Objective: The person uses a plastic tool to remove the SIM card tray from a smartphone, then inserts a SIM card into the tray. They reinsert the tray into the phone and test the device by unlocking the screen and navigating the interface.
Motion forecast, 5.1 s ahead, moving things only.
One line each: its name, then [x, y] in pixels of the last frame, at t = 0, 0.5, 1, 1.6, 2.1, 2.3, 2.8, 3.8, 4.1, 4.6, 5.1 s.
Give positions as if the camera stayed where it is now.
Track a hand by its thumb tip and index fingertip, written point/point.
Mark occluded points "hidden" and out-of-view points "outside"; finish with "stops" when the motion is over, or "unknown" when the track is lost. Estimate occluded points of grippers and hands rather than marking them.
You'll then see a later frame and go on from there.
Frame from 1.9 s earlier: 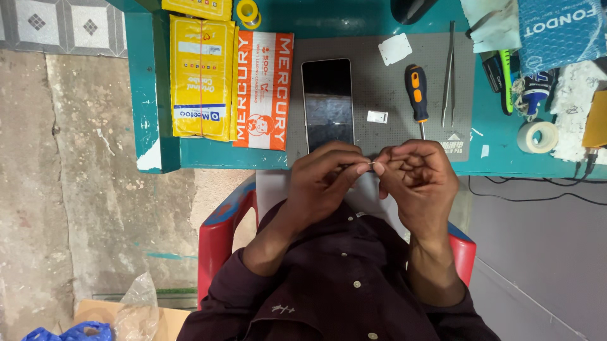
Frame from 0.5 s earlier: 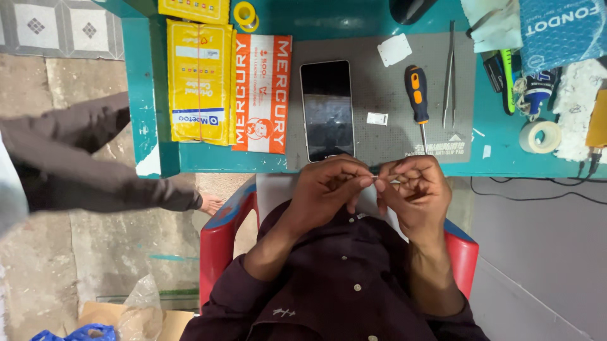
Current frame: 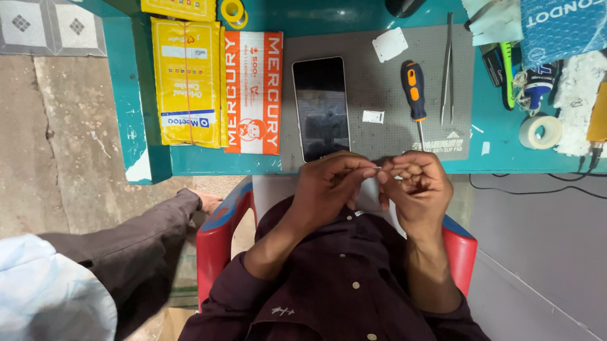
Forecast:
white SIM card tray: [373, 117] [373, 117] [373, 117] [373, 117] [373, 117] [373, 117] [373, 117] [370, 129] stops
small red SIM card: [377, 169] [376, 165] [374, 147] [371, 128] [366, 116] [367, 113] hidden hidden [363, 140] [374, 135] [374, 132]
left hand: [369, 171]/[373, 168] [369, 171]/[370, 169] [367, 151]/[366, 138] [364, 122]/[365, 114] [364, 130]/[365, 106] [363, 129]/[366, 104] [359, 124]/[366, 104] [354, 145]/[359, 126] [358, 151]/[358, 136] [352, 137]/[366, 120] [367, 139]/[364, 125]
right hand: [383, 175]/[398, 159] [383, 172]/[399, 160] [384, 151]/[397, 138] [378, 133]/[393, 124] [372, 114]/[393, 103] [372, 113]/[393, 101] [374, 111]/[393, 100] [366, 138]/[381, 115] [381, 135]/[376, 116] [375, 132]/[379, 116] [377, 152]/[396, 132]

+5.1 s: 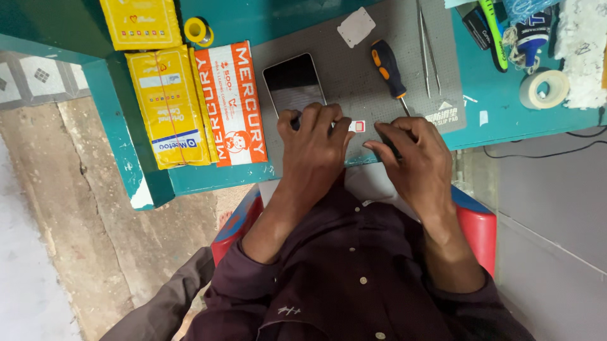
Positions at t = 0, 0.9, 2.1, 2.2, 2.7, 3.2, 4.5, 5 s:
white SIM card tray: [357, 126] [358, 128] [360, 134] [359, 135] [352, 138] [354, 141] [367, 156] [368, 174]
small red SIM card: [359, 126] [361, 128] [368, 129] [368, 129] hidden hidden [375, 163] [367, 178]
left hand: [354, 135]/[347, 122] [356, 128]/[348, 127] [347, 136]/[352, 130] [346, 138]/[351, 131] [339, 141]/[345, 136] [340, 146]/[343, 137] [352, 156]/[354, 149] [355, 172]/[358, 167]
right hand: [366, 146]/[381, 123] [367, 141]/[378, 122] [374, 141]/[380, 120] [372, 140]/[377, 119] [368, 140]/[366, 126] [373, 140]/[377, 129] [380, 158]/[381, 153] [376, 184]/[372, 176]

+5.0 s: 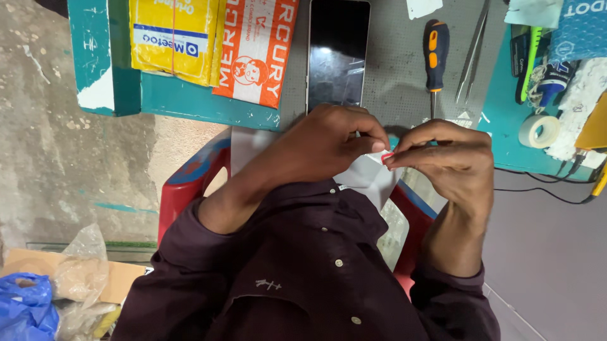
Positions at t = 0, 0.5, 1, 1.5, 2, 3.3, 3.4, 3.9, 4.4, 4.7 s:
white SIM card tray: [381, 154] [376, 164] [378, 161] [386, 137] [391, 136] [409, 164] [409, 166] [400, 161] [402, 162] [396, 148]
small red SIM card: [387, 157] [380, 168] [379, 163] [392, 139] [393, 142] hidden hidden hidden hidden hidden
left hand: [381, 147]/[383, 144] [379, 155]/[379, 155] [380, 151]/[377, 150] [389, 142]/[387, 134] [393, 135]/[387, 130] [407, 169]/[411, 156] [408, 173]/[413, 161] [402, 167]/[408, 153] [400, 166]/[406, 154] [396, 155]/[396, 146]
right hand: [394, 166]/[396, 156] [390, 175]/[386, 167] [390, 166]/[389, 159] [397, 143]/[410, 121] [405, 143]/[415, 122] [411, 162]/[424, 159] [411, 162]/[426, 161] [411, 158]/[418, 154] [408, 154]/[422, 151] [405, 147]/[413, 141]

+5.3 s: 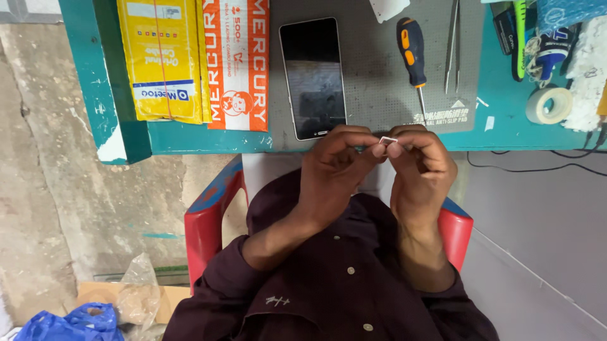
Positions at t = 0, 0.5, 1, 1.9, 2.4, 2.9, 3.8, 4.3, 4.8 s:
gold smartphone with black screen: [313, 79] [313, 79] [313, 79] [313, 79] [313, 79] [313, 79] [283, 126] [279, 148] [286, 148]
white SIM card tray: [388, 140] [385, 162] [376, 170] [376, 158] [374, 168] [379, 116] [390, 158] [370, 189] [372, 180]
left hand: [381, 150]/[380, 144] [371, 165]/[378, 161] [357, 163]/[367, 162] [360, 150]/[361, 158] [359, 157]/[357, 170] [340, 104]/[278, 76] [286, 149]/[303, 111] [289, 186]/[316, 153] [308, 182]/[319, 150]
right hand: [389, 146]/[396, 142] [377, 161]/[389, 153] [370, 170]/[379, 159] [371, 179]/[373, 149] [373, 165]/[378, 157] [379, 111]/[373, 114] [383, 157]/[388, 150] [359, 185]/[373, 175] [357, 175]/[369, 166]

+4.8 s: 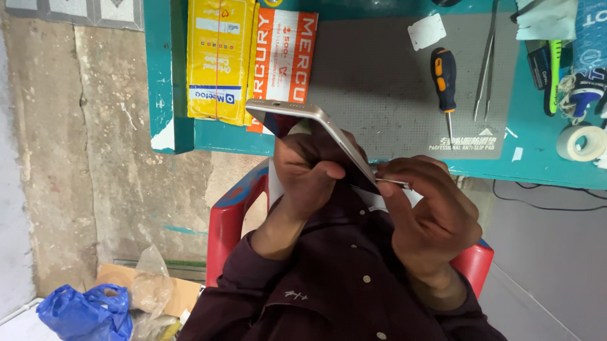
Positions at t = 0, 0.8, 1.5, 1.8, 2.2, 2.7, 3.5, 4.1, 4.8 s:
gold smartphone with black screen: [318, 147] [295, 253] [296, 285] [294, 282] [294, 274] [293, 213] [397, 192] [354, 111] [360, 25]
white SIM card tray: [393, 182] [395, 232] [404, 266] [399, 260] hidden hidden hidden hidden hidden
left hand: [337, 175]/[346, 151] [326, 247]/[296, 216] [358, 276]/[293, 256] [369, 302]/[297, 251] [369, 292]/[305, 249] [344, 244]/[295, 190] [315, 178]/[412, 187] [300, 67]/[391, 61] outside
right hand: [379, 177]/[391, 168] [393, 215]/[398, 211] [406, 270]/[426, 258] [387, 262]/[416, 255] [380, 244]/[405, 251] [370, 227]/[389, 233] [405, 153]/[420, 118] outside outside

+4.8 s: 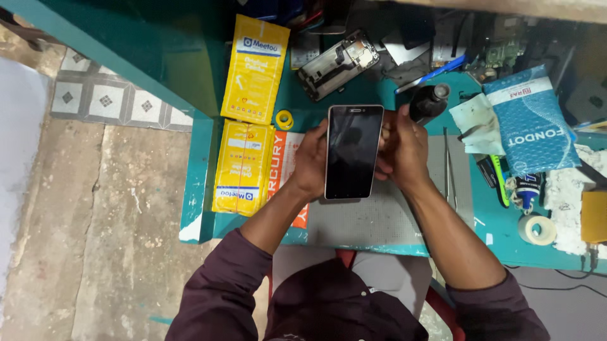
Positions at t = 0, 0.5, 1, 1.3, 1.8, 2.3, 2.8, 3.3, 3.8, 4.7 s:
left hand: [325, 118]/[374, 129] [317, 113]/[376, 129] [317, 114]/[378, 123] [319, 115]/[375, 128] [302, 110]/[374, 122] [310, 110]/[376, 119] [314, 110]/[380, 127] stops
right hand: [409, 106]/[376, 129] [401, 108]/[367, 125] [400, 112]/[369, 130] [398, 112]/[369, 132] [383, 142]/[367, 113] [379, 151]/[366, 115] [392, 152]/[366, 118] [391, 149]/[366, 118] [389, 148]/[367, 116] [394, 151]/[367, 113]

